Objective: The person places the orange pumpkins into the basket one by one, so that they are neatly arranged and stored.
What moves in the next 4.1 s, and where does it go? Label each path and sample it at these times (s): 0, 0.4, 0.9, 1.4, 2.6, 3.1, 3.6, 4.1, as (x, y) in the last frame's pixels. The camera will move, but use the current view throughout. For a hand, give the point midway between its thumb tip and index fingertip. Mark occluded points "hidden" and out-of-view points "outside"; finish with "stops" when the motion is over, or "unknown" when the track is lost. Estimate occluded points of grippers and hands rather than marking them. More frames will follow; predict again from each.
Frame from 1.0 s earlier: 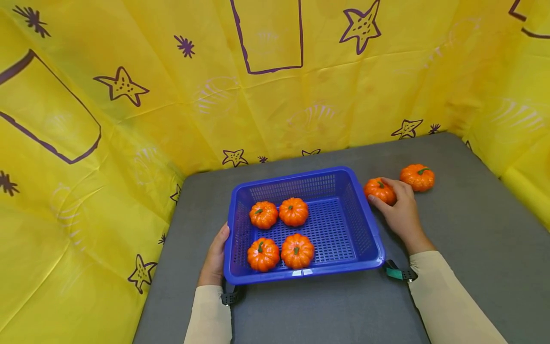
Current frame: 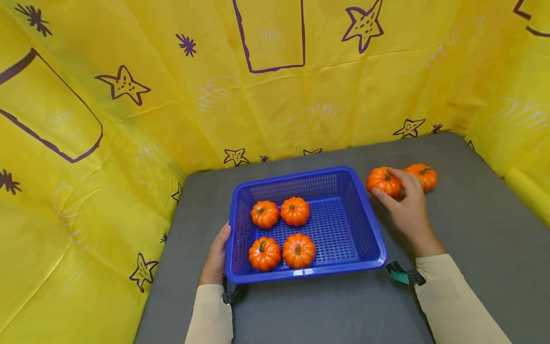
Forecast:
small orange pumpkin: (383, 183) (383, 180) (376, 180) (362, 182) (333, 176) (326, 170) (322, 176) (320, 192)
right hand: (381, 181) (382, 179) (373, 179) (361, 179) (330, 174) (323, 168) (318, 174) (314, 190)

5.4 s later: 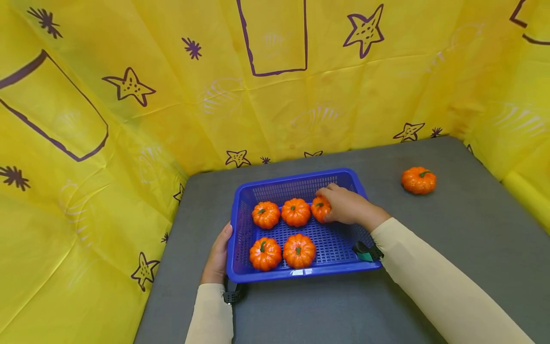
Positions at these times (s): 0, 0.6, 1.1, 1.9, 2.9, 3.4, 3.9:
right hand: (317, 209) (318, 207) (315, 207) (314, 191) (342, 165) (364, 161) (375, 166)

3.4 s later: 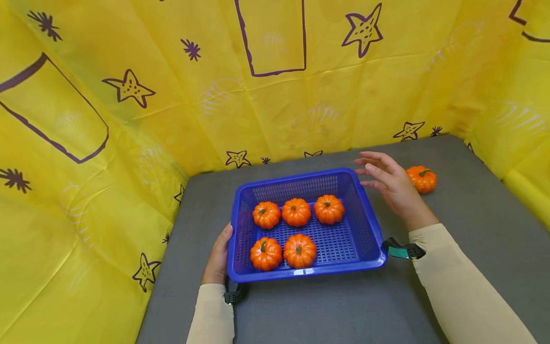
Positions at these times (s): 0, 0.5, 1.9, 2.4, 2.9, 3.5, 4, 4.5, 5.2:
small orange pumpkin: (419, 180) (419, 180) (419, 180) (419, 180) (417, 178) (417, 177) (417, 178) (412, 177) (404, 176)
right hand: (363, 160) (375, 166) (436, 164) (431, 169) (420, 170) (417, 173) (417, 174) (411, 174) (402, 174)

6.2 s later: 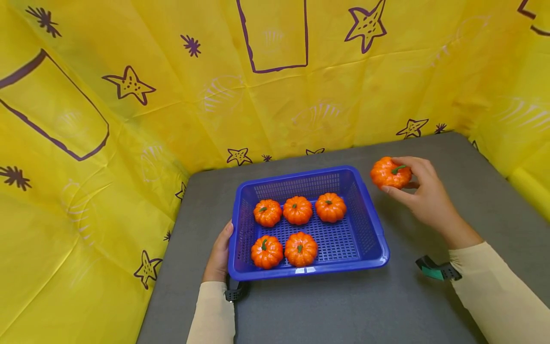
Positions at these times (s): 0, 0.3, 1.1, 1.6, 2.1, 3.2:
small orange pumpkin: (391, 174) (384, 178) (357, 202) (339, 221) (333, 232) hidden
right hand: (389, 176) (382, 181) (354, 207) (336, 227) (328, 238) unknown

